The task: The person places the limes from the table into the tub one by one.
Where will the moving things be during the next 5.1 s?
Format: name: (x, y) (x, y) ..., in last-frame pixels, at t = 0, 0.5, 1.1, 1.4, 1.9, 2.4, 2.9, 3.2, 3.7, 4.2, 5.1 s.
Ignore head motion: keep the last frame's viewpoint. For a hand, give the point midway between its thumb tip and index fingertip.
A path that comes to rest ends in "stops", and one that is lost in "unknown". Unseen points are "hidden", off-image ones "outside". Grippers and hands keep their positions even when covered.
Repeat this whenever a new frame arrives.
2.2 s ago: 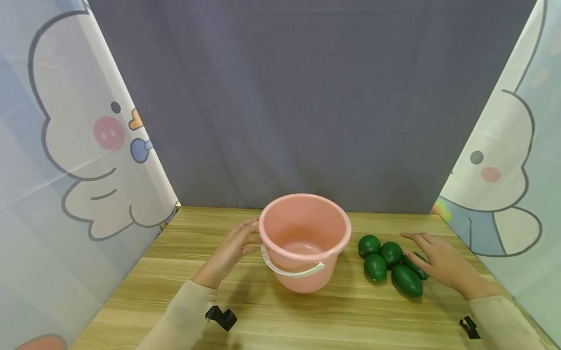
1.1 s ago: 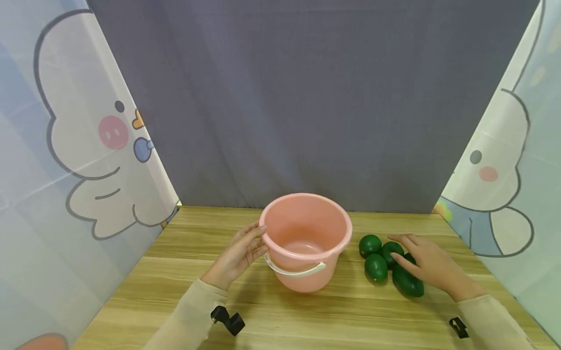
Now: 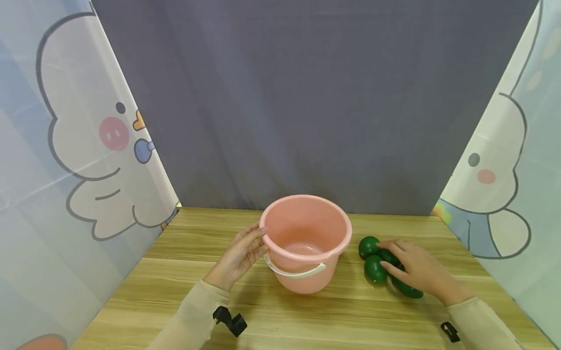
right hand: (383, 260) (380, 266) (378, 276) (378, 277) (373, 278) (370, 279) (366, 280) (364, 282) (364, 283) (364, 283) (366, 268)

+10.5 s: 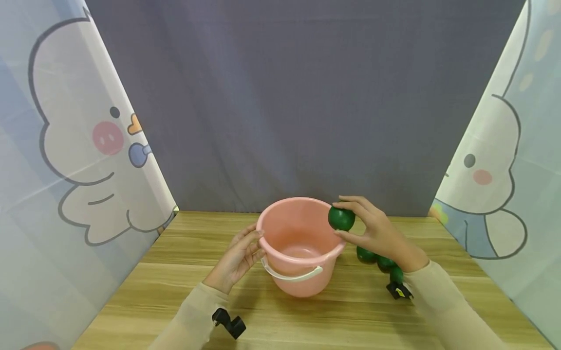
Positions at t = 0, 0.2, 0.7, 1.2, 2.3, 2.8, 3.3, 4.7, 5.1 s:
round green lime: (342, 218) (338, 218) (335, 219) (332, 220) (308, 257) (308, 257) hidden hidden hidden
right hand: (337, 224) (333, 224) (331, 226) (328, 226) (327, 230) (333, 228) (343, 225) (371, 237) (379, 244)

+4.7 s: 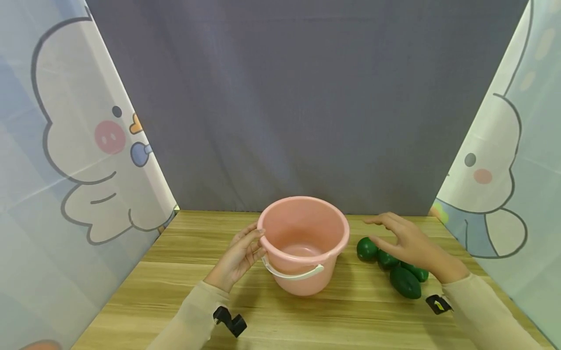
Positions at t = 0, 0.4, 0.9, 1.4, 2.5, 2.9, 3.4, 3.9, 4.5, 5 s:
right hand: (372, 236) (380, 243) (386, 251) (388, 259) (397, 277) (399, 281) (400, 288) (401, 291) (397, 295) (392, 293)

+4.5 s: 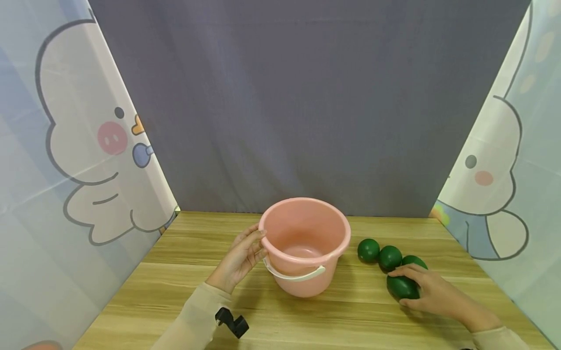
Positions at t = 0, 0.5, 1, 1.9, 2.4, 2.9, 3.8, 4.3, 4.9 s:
elongated green lime: (403, 288) (401, 287) (399, 287) (401, 282) (400, 280) (398, 274) (397, 261) (395, 256) (394, 251)
right hand: (398, 296) (393, 294) (392, 292) (394, 290) (393, 287) (391, 280) (391, 266) (390, 261) (390, 255)

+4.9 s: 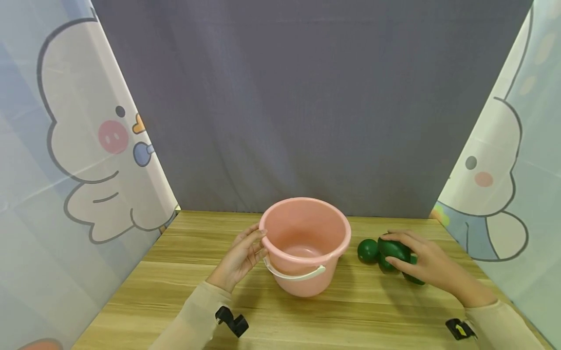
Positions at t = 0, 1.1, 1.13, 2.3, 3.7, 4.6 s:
elongated green lime: (394, 251) (387, 238) (387, 238) (380, 231) (369, 223) (358, 219)
right hand: (390, 255) (381, 246) (381, 246) (374, 237) (364, 229) (351, 226)

